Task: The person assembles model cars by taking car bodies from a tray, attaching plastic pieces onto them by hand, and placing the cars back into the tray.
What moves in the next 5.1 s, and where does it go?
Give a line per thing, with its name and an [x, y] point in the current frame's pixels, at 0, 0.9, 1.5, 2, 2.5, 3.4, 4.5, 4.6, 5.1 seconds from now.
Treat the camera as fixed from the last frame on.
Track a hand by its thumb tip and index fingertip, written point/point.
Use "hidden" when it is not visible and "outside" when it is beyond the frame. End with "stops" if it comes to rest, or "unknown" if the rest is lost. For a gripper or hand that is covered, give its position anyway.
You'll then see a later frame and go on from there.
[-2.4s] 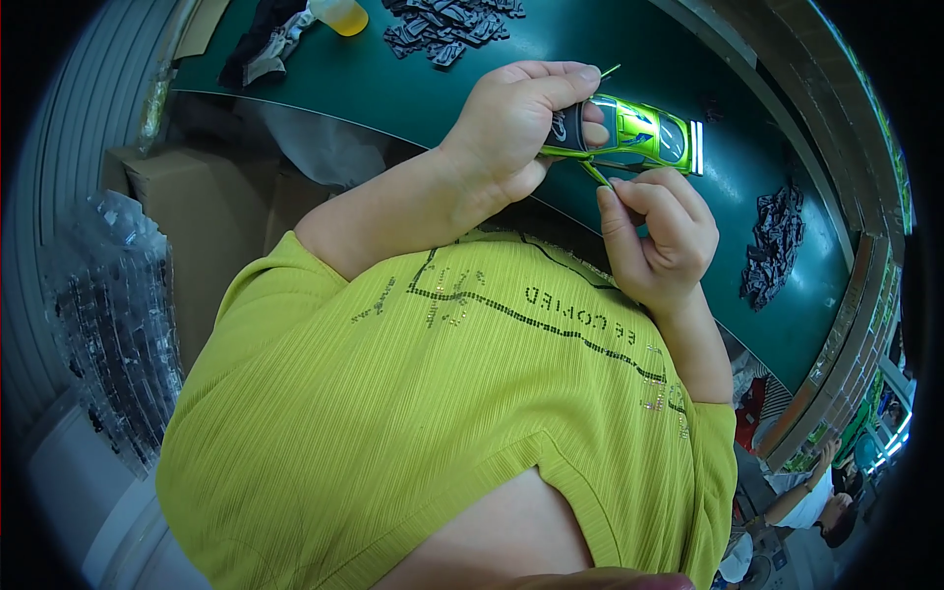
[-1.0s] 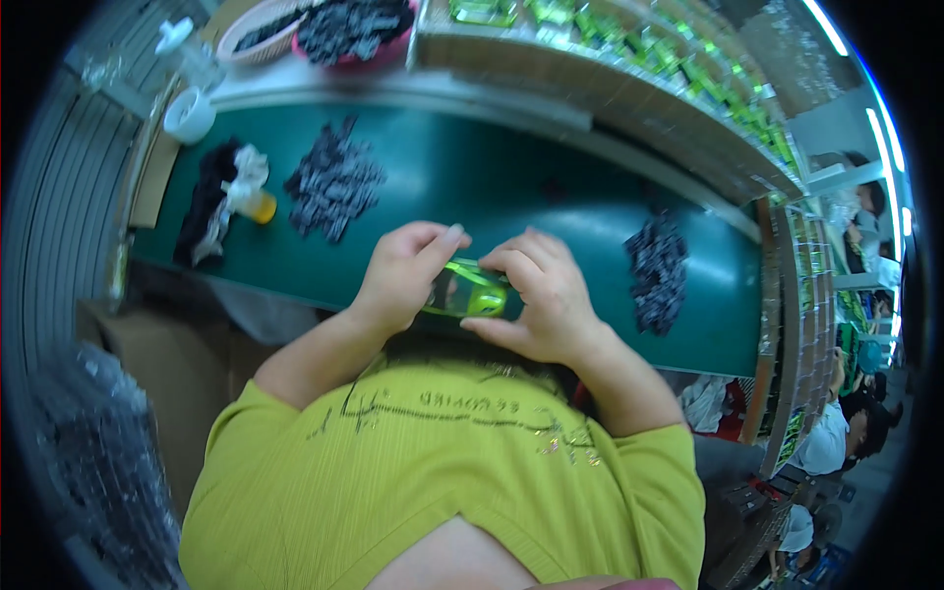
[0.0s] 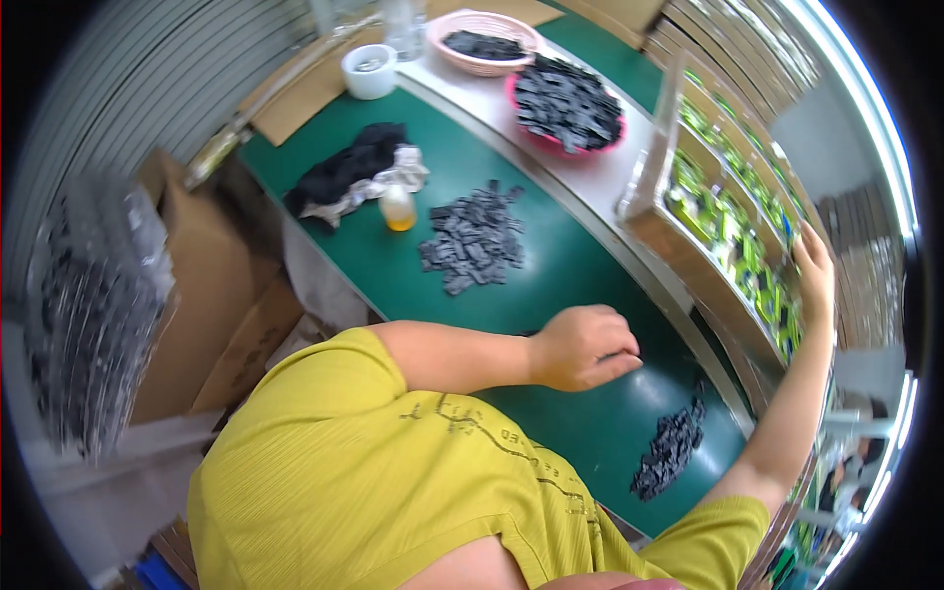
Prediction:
clear drinking bottle with white lid: [403, 27] [415, 19] [336, 160] [357, 415] [341, 433] [309, 469] [301, 463] stops
small white straw cap: hidden outside [407, 90] [778, 378] [600, 430] [580, 373] [679, 384] [704, 387] [720, 386]
left hand: [630, 364]/[628, 353] [437, 16]/outside [357, 230]/[321, 67] [363, 449]/[342, 376] unknown
right hand: [797, 238]/[802, 223] [645, 398]/[641, 390] [433, 278]/[471, 148] [820, 436]/[791, 316] [667, 409]/[600, 380] [624, 360]/[571, 336] [718, 391]/[688, 342] [737, 398]/[713, 343] [752, 406]/[733, 350]

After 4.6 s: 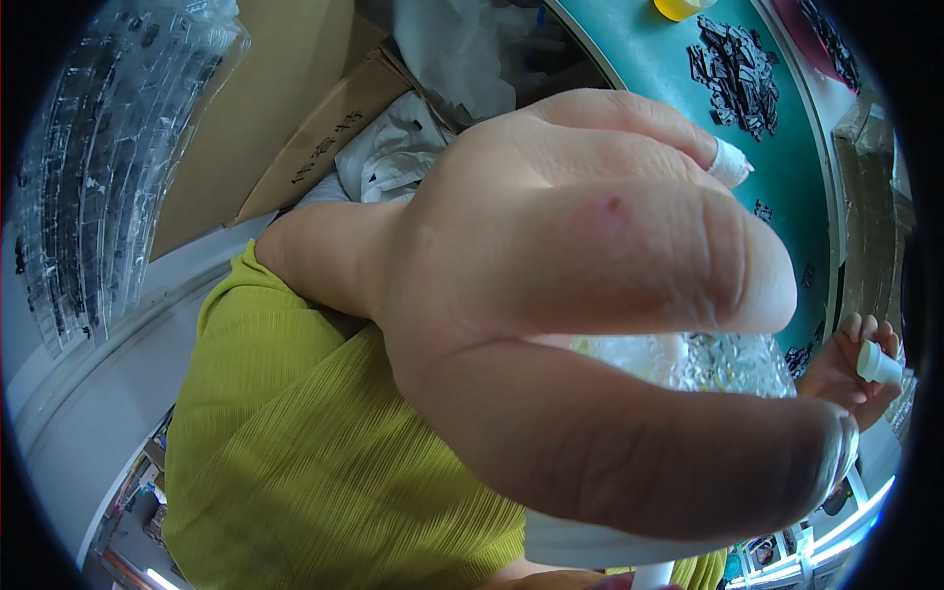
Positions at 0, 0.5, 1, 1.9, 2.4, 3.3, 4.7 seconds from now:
clear drinking bottle with white lid: [671, 376] [683, 371] [697, 357] [705, 363] [716, 365] [707, 296] hidden
left hand: [624, 414]/[693, 377] [651, 394]/[728, 345] [632, 401]/[709, 338] [690, 375]/[774, 301] [688, 369]/[773, 276] [694, 319]/[809, 184] unknown
right hand: [887, 391]/[888, 331] [887, 404]/[892, 347] [883, 391]/[885, 336] [883, 384]/[878, 320] [884, 382]/[880, 316] [888, 409]/[887, 298] [841, 292]/[859, 204]

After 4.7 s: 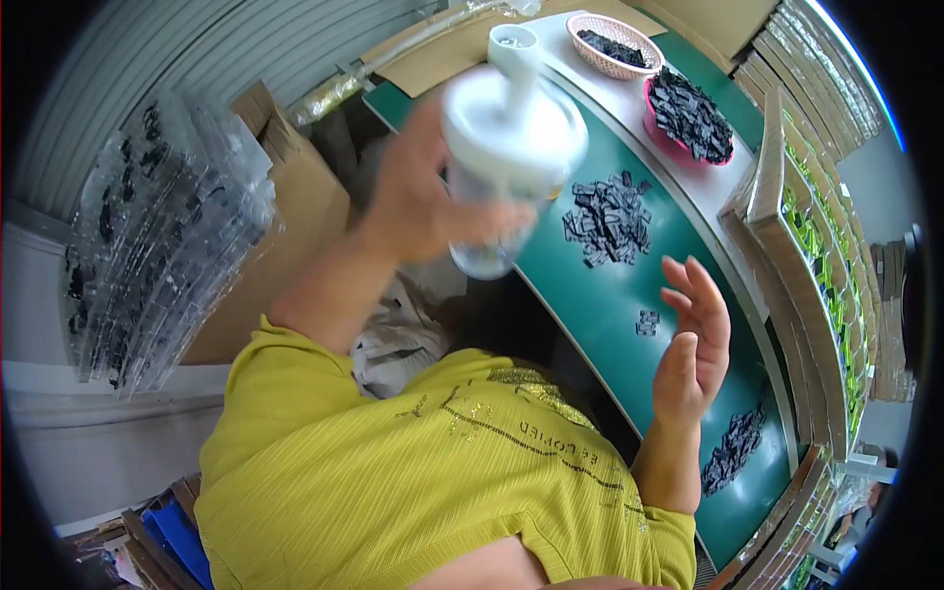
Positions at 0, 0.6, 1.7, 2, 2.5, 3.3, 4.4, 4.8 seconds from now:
clear drinking bottle with white lid: [501, 170] [532, 8] [547, 9] [547, 9] [547, 9] [547, 9] [547, 9] hidden
small white straw cap: [521, 86] hidden outside outside outside hidden hidden hidden
green model car body: hidden hidden hidden hidden [892, 355] [663, 386] [679, 385] [677, 373]
left hand: [531, 227]/[522, 107] outside [630, 373]/[632, 368] [620, 371]/[624, 371] [635, 362]/[642, 360] [638, 389]/[661, 355] [674, 359]/[683, 355] [672, 353]/[679, 347]
right hand: [671, 335]/[686, 265] [706, 360]/[703, 342] [863, 304]/[862, 306] [842, 290]/[847, 288] [900, 362]/[894, 350] [717, 360]/[725, 349] [815, 286]/[810, 287] [729, 369]/[730, 366]

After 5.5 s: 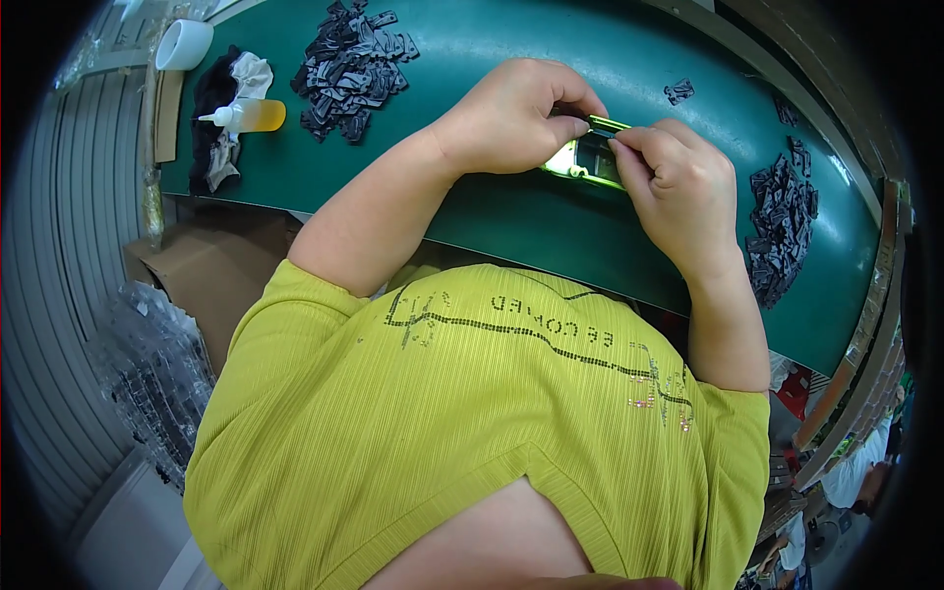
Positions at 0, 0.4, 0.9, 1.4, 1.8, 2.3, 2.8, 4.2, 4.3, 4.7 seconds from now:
green model car body: [593, 158] [595, 158] [604, 171] [591, 163] [593, 161] [600, 158] [601, 170] [575, 225] [569, 217] [559, 201]
small black plastic piece: hidden hidden hidden hidden hidden hidden hidden [496, 99] [512, 82] [548, 213]
left hand: [583, 131]/[596, 119] [587, 135]/[601, 123] [594, 147]/[610, 126] [577, 140]/[592, 121] [583, 144]/[592, 124] [588, 133]/[590, 115] [588, 139]/[592, 127] [537, 238]/[562, 189] [532, 230]/[557, 178] [529, 211]/[559, 169]
right hand: [622, 146]/[629, 147] [628, 149]/[636, 149] [631, 145]/[635, 141] [626, 146]/[626, 139] [627, 143]/[630, 141] [640, 132]/[647, 122] [622, 149]/[637, 147] [512, 105]/[518, 87] [524, 100]/[533, 84] [576, 221]/[568, 210]

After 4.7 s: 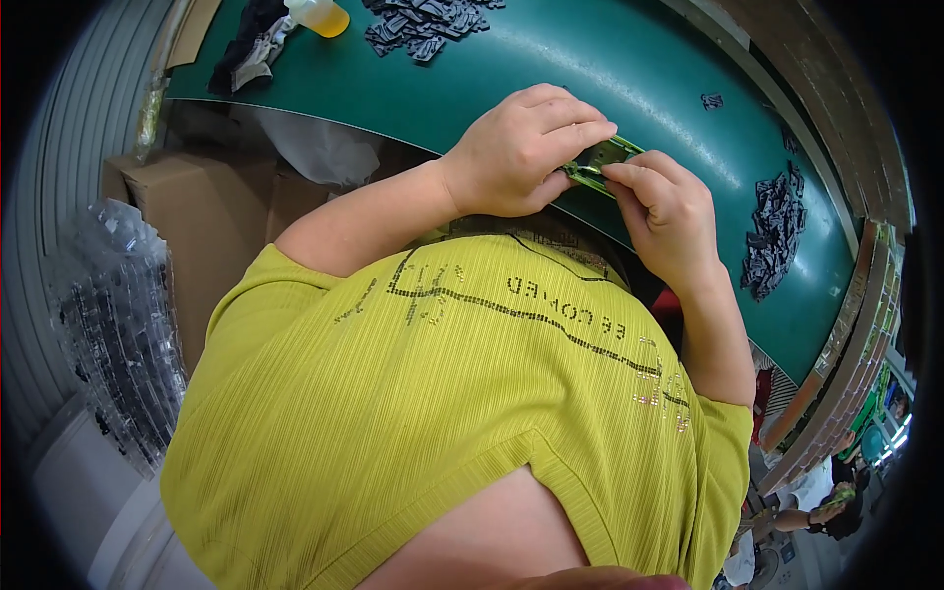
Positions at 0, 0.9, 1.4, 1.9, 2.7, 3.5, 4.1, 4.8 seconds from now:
green model car body: [603, 162] [600, 159] [580, 164] [576, 157] [577, 158] [585, 165] [586, 169] [598, 165]
left hand: [568, 170]/[613, 132] [565, 166]/[586, 151] [555, 180]/[568, 171] [559, 180]/[572, 167] [564, 183]/[572, 171] [570, 192]/[579, 177] [573, 195]/[581, 178] [582, 190]/[581, 177]
right hand: [615, 184]/[612, 170] [616, 181]/[600, 171] [595, 180]/[588, 159] [593, 172]/[578, 154] [581, 192]/[584, 170] [600, 179]/[594, 162] [605, 189]/[596, 177] [625, 182]/[614, 154]

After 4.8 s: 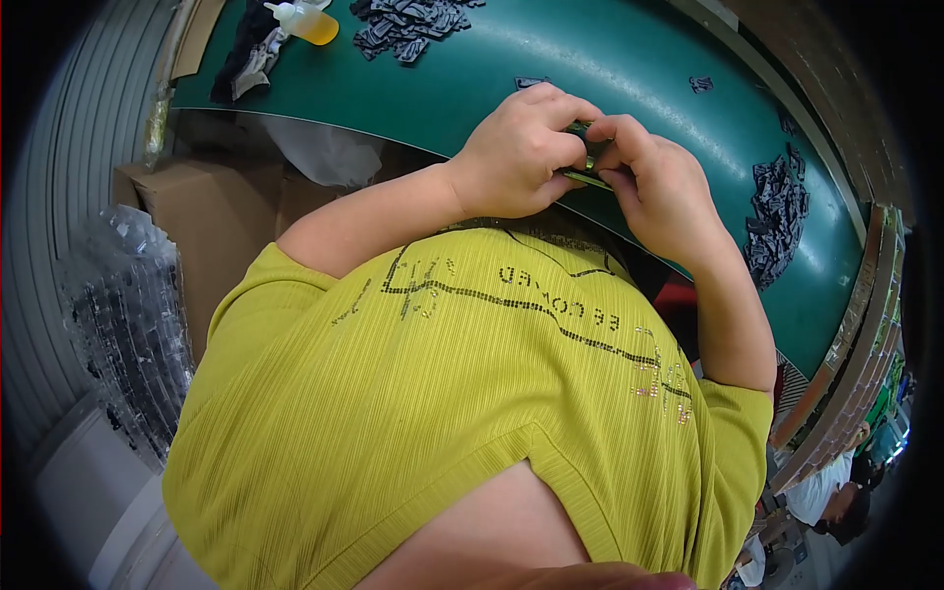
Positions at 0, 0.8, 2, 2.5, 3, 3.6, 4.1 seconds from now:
green model car body: [588, 153] [594, 153] [595, 152] [599, 156] [641, 134] [681, 121] [675, 138]
left hand: [574, 179]/[572, 166] [572, 175]/[568, 167] [576, 179]/[579, 166] [573, 174]/[578, 169] [619, 146]/[625, 138] [680, 73]/[684, 100] [663, 56]/[677, 82]
right hand: [617, 169]/[602, 141] [600, 189]/[613, 182] [627, 180]/[610, 172] [602, 187]/[612, 183] [664, 155]/[658, 106] [702, 110]/[699, 77] [695, 103]/[699, 98]

